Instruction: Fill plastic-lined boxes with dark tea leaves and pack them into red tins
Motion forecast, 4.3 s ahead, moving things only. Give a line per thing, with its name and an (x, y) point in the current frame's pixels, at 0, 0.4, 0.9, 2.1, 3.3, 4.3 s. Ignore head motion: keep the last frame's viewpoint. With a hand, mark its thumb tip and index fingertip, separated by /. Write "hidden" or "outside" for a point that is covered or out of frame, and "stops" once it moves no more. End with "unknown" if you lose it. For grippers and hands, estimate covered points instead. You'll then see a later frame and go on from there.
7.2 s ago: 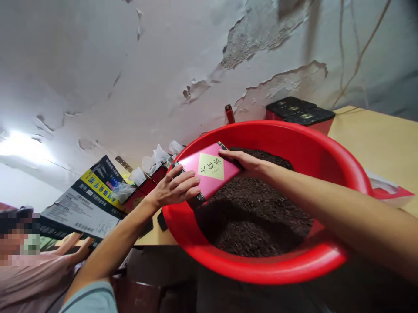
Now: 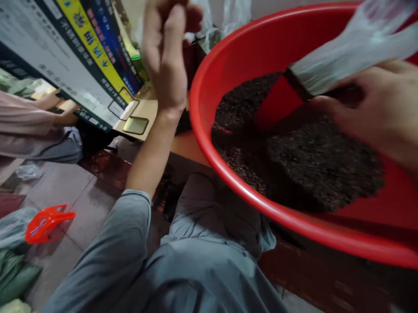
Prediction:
open red tin with plastic liner: hidden (306, 104) (344, 96) (325, 87) (300, 101) (305, 99)
left hand: (176, 13)/(186, 8) outside/(363, 22) outside/(362, 56) (295, 86)/(327, 51) (266, 105)/(289, 86) (297, 70)/(303, 66)

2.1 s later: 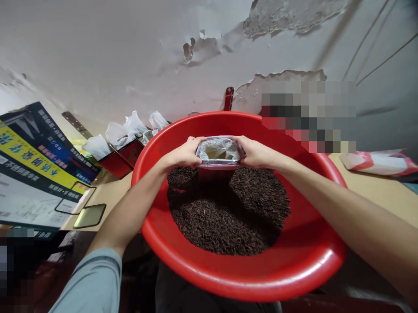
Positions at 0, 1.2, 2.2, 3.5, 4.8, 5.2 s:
open red tin with plastic liner: (219, 156) (215, 162) (216, 162) (177, 172) (197, 172) (197, 172)
left hand: (199, 165)/(208, 142) (193, 174)/(204, 156) (199, 152)/(203, 148) (168, 173)/(163, 167) (188, 141)/(182, 150) (178, 143)/(178, 153)
right hand: (236, 163)/(221, 146) (233, 178)/(220, 161) (232, 174)/(250, 160) unknown

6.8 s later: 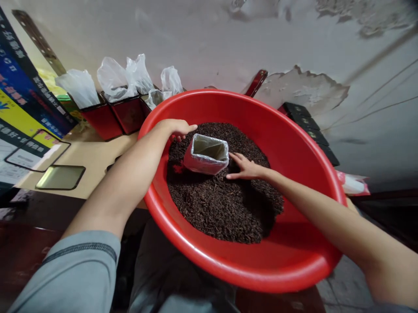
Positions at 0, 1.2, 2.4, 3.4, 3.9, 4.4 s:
open red tin with plastic liner: (206, 155) (206, 155) (206, 155) (206, 155) (203, 157) (189, 154)
left hand: (197, 127)/(191, 133) (190, 144)/(195, 144) unknown
right hand: (225, 176)/(227, 152) (213, 140)/(206, 127) (235, 157)/(244, 152) (223, 136)/(221, 133) unknown

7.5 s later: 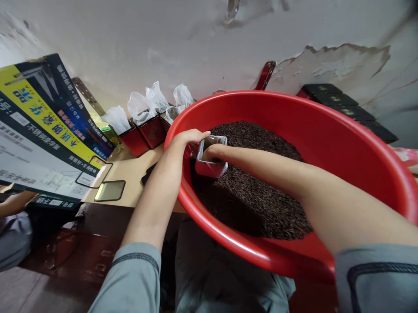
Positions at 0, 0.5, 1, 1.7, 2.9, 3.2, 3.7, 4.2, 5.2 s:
left hand: (212, 134)/(205, 145) (212, 133)/(204, 144) (211, 134)/(205, 145) (210, 133)/(205, 145) (208, 133)/(205, 145) (209, 134)/(205, 145) (208, 135)/(202, 143) (200, 143)/(201, 144) (210, 134)/(207, 146)

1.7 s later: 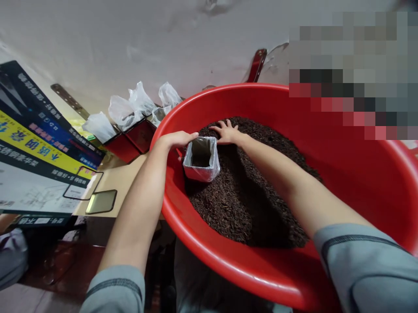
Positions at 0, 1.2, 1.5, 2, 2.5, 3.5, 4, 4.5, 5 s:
left hand: (199, 134)/(196, 147) (198, 135)/(196, 148) (198, 135)/(196, 147) (198, 136)/(192, 146) (190, 146)/(191, 148) (199, 136)/(198, 148) (201, 137)/(201, 147) (200, 137)/(200, 147) (198, 140)/(197, 148)
right hand: (210, 140)/(210, 126) (226, 164)/(222, 153) (234, 165)/(228, 153) (210, 144)/(202, 128) (199, 152)/(189, 147) unknown

